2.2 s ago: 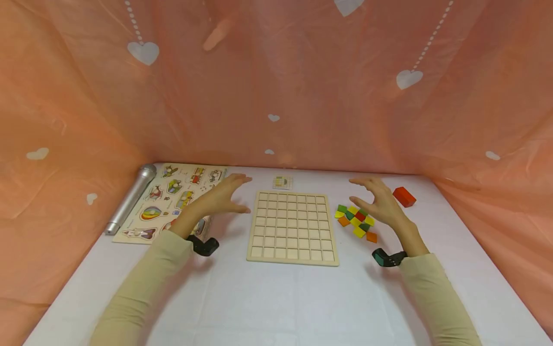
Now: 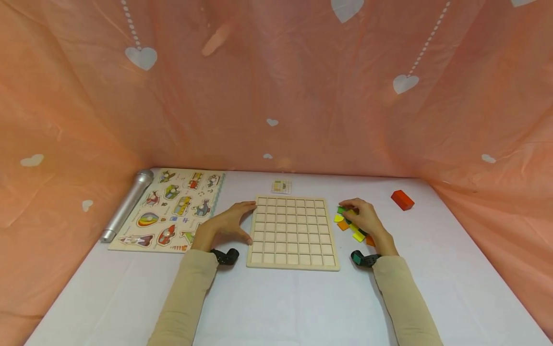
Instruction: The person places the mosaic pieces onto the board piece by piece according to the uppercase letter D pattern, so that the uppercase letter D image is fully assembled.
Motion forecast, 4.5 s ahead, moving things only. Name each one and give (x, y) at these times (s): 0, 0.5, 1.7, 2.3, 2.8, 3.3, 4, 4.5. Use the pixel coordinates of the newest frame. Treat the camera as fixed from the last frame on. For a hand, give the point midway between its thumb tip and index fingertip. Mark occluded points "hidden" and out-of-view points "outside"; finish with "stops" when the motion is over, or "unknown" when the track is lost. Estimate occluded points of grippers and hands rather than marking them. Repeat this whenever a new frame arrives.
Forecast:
light green square tile: (341, 210) (335, 204) (271, 209) stops
right hand: (339, 209) (330, 203) (267, 211) (267, 209) (291, 198) (352, 202) (360, 213) (356, 208)

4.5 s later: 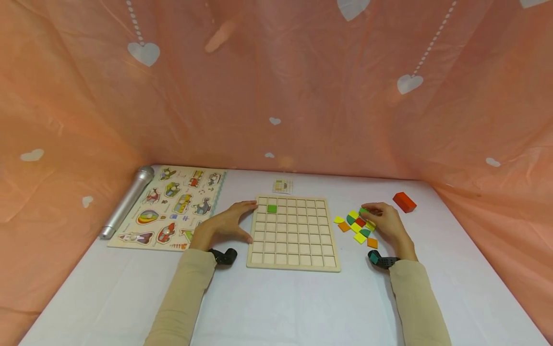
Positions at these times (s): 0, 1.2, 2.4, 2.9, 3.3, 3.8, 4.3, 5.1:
light green square tile: (364, 211) (281, 209) stops
yellow quarter-circle tile: (353, 214) (353, 214) (353, 214) (353, 214) (357, 215) (360, 215) (364, 216) (319, 201)
right hand: (357, 211) (276, 209) (331, 201) (351, 212) (348, 218) (349, 221) (356, 216) (313, 200)

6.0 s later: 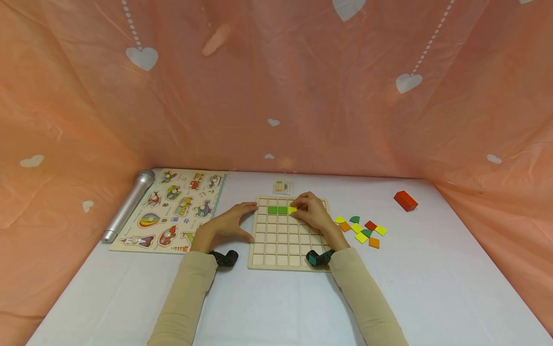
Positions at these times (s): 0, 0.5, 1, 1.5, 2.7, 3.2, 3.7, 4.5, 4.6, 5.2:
dark green quarter-circle tile: (354, 219) (354, 219) (354, 220) (355, 220) (316, 208) (303, 219) stops
right hand: (287, 210) (290, 208) (336, 207) (353, 221) (312, 210) (298, 220) (299, 220) (354, 211) (360, 213) (365, 225)

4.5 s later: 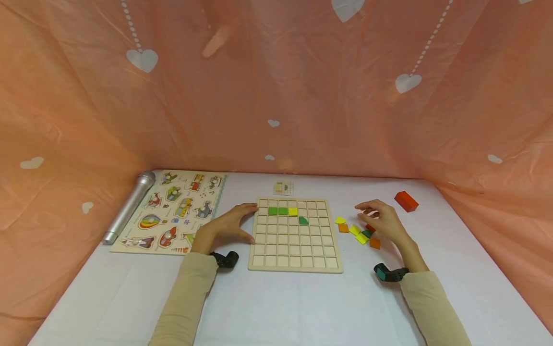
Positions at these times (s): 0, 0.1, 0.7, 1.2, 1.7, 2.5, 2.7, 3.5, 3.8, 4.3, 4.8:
red square tile: (371, 228) (371, 228) (370, 225) (369, 222) (337, 215) (304, 230) stops
right hand: (354, 212) (361, 214) (366, 226) (365, 223) (332, 216) (301, 231) (301, 231) (342, 217) (362, 224) (362, 231) (358, 227)

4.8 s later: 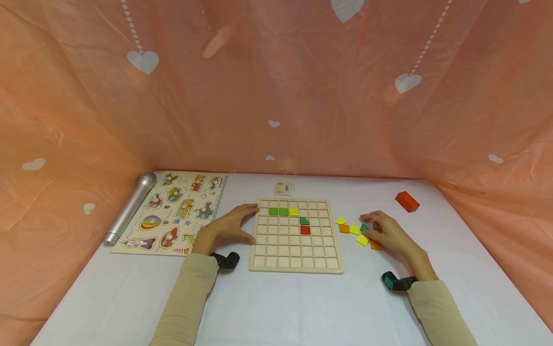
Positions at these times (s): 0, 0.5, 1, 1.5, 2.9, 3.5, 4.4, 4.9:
dark green quarter-circle tile: (365, 228) (368, 229) (335, 224) (307, 237) stops
yellow quarter-circle tile: (341, 221) (341, 221) (341, 221) (341, 221) (341, 221) (341, 221) (328, 222) (298, 247)
right hand: (359, 228) (361, 231) (329, 227) (301, 240) (339, 220) (341, 223) (322, 225) (292, 250)

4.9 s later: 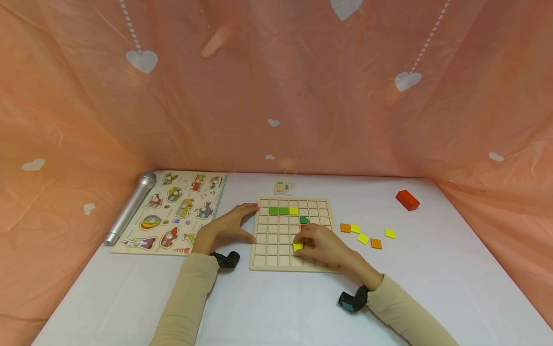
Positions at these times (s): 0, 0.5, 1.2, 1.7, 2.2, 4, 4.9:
orange square tile: (346, 228) (346, 228) (346, 228) (346, 228) (344, 228) (283, 249) (284, 248)
right hand: (292, 250) (289, 250) (311, 231) (346, 226) (338, 227) (281, 249) (365, 236)

